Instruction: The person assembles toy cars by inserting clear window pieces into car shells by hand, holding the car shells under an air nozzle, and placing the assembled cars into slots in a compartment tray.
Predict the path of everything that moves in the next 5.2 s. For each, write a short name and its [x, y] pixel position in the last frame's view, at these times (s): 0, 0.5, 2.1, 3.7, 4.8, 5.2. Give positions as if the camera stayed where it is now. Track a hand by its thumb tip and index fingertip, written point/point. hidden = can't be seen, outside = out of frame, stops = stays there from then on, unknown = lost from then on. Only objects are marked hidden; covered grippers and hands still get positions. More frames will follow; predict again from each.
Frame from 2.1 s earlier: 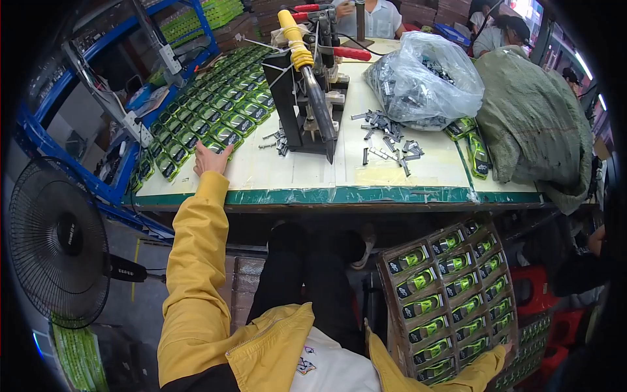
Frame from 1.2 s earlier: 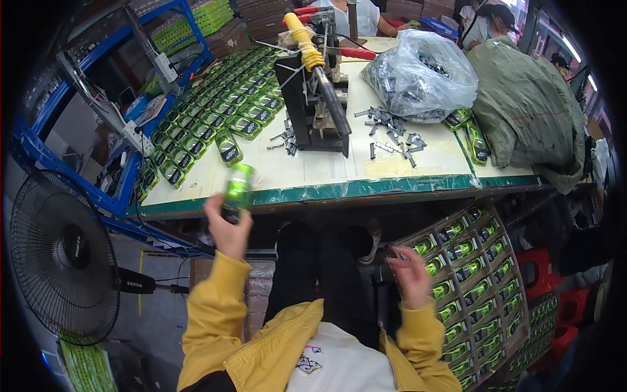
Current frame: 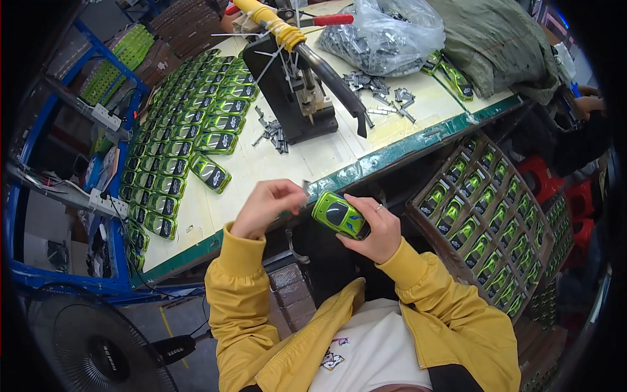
green toy car shell: [340, 216] [345, 220] [360, 206] [388, 171] [384, 172] [371, 175]
left hand: [301, 193]/[302, 194] [317, 211]/[314, 211] [331, 172]/[330, 167] [242, 126]/[245, 129] unknown
right hand: [345, 232]/[351, 197] [354, 235]/[355, 201] [358, 224]/[356, 179] [400, 147]/[386, 144] [400, 147]/[383, 141] [385, 150]/[369, 146]

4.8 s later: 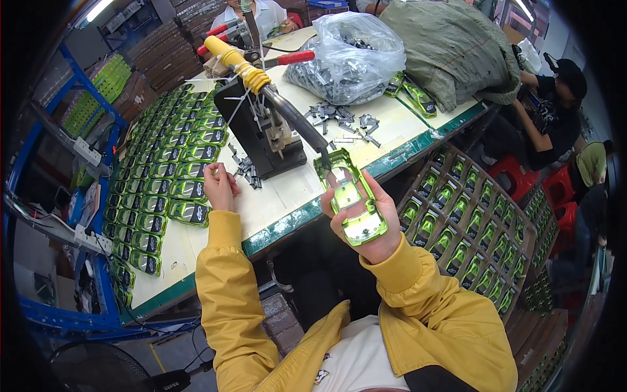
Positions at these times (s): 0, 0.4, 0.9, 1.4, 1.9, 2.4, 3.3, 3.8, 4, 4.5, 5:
green toy car shell: [351, 198] [339, 202] [342, 204] [343, 205] [344, 203] [341, 205] [343, 201] [340, 213] [336, 218] [339, 208] [341, 205]
right hand: [365, 173]/[347, 170] [351, 177]/[335, 176] [352, 177]/[336, 176] [355, 177]/[336, 177] [355, 176]/[335, 177] [353, 177]/[331, 178] [355, 175]/[337, 173] [351, 186]/[333, 187] [347, 194]/[326, 191] [350, 184]/[331, 182] [355, 178]/[336, 177]

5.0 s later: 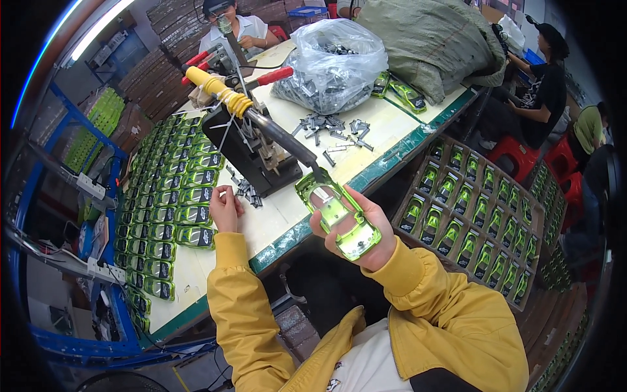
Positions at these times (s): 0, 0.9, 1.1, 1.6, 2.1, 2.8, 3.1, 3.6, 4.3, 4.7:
green toy car shell: [338, 215] [340, 214] [355, 223] [513, 207] [533, 225] hidden hidden hidden hidden hidden
brown compartment tray: [292, 334] [292, 334] [292, 334] [292, 334] [292, 334] [292, 334] [291, 381] [288, 370] [282, 354] [281, 372]
left hand: [230, 186]/[230, 189] [232, 185]/[233, 188] [225, 188]/[227, 187] [206, 189]/[207, 189] [213, 215]/[211, 213] [276, 356]/[275, 357] [318, 356]/[311, 358] outside [268, 377]/[258, 376] outside
right hand: [348, 187]/[328, 189] [350, 188]/[329, 190] [364, 199]/[344, 201] [508, 204]/[520, 197] [531, 223]/[541, 219] [526, 196]/[533, 194] [491, 182]/[495, 170] [449, 225]/[445, 212] [436, 263]/[431, 253] [385, 289]/[375, 276]

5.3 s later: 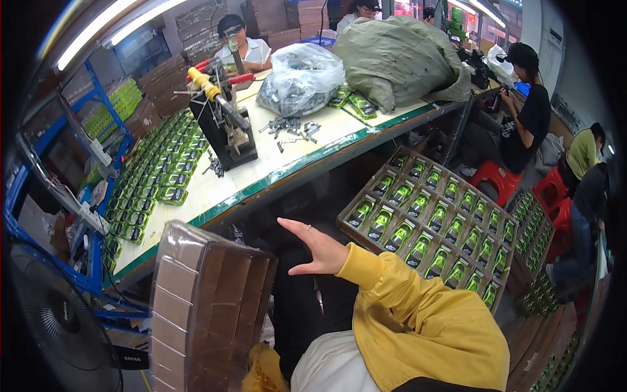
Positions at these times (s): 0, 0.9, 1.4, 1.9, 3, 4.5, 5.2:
green toy car shell: [172, 196] [172, 196] [172, 196] [172, 196] [170, 210] [255, 210] [261, 205]
brown compartment tray: [211, 312] [463, 207] [480, 200] [442, 225] [416, 209] stops
left hand: outside [546, 273]/[582, 138] [374, 201]/[377, 193] [358, 218]/[334, 212] [153, 208]/[154, 206] [238, 204]/[238, 207] [249, 201]/[245, 197]
right hand: [292, 273]/[282, 220] [553, 253]/[547, 246] [541, 289]/[534, 290] [514, 278]/[515, 290] [175, 225]/[164, 199] [260, 220]/[254, 188] [269, 216]/[252, 185]

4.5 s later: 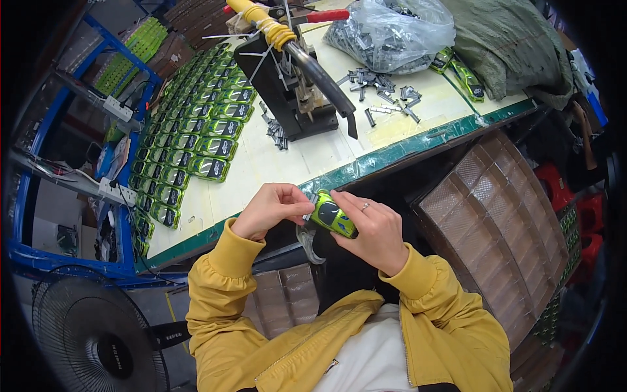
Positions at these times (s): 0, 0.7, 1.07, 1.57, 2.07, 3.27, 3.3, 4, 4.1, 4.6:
green toy car shell: [333, 215] [342, 207] [342, 214] [375, 197] [375, 179] [376, 175] [376, 174] [375, 174] [366, 174] [361, 178]
left hand: [311, 204]/[308, 205] [324, 197]/[317, 186] [329, 187]/[320, 181] [245, 116]/[247, 118] [248, 121]/[251, 122] [256, 124]/[253, 121] stops
right hand: [340, 230]/[338, 192] [351, 224]/[335, 188] [350, 230]/[337, 190] [389, 174]/[364, 165] [390, 153]/[368, 147] [394, 144]/[373, 141] [394, 144]/[372, 141] [392, 144]/[368, 138] [383, 144]/[358, 140] [378, 149]/[351, 144]

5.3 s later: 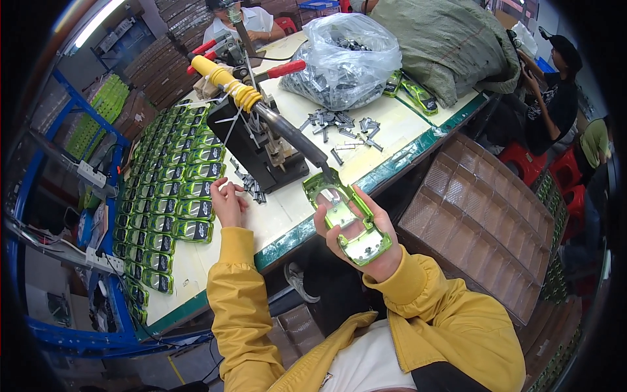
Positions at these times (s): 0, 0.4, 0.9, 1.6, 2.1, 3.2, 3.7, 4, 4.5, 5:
green toy car shell: [346, 217] [343, 219] [341, 219] [343, 225] [340, 230] [342, 256] [346, 242] [343, 220] [347, 218] [349, 217]
right hand: [356, 188]/[333, 187] [354, 188]/[330, 191] [353, 188]/[330, 190] [354, 197]/[331, 197] [350, 203]/[325, 204] [351, 229]/[326, 223] [353, 217]/[330, 215] [351, 193]/[329, 194] [356, 188]/[331, 189] [359, 187]/[334, 189]

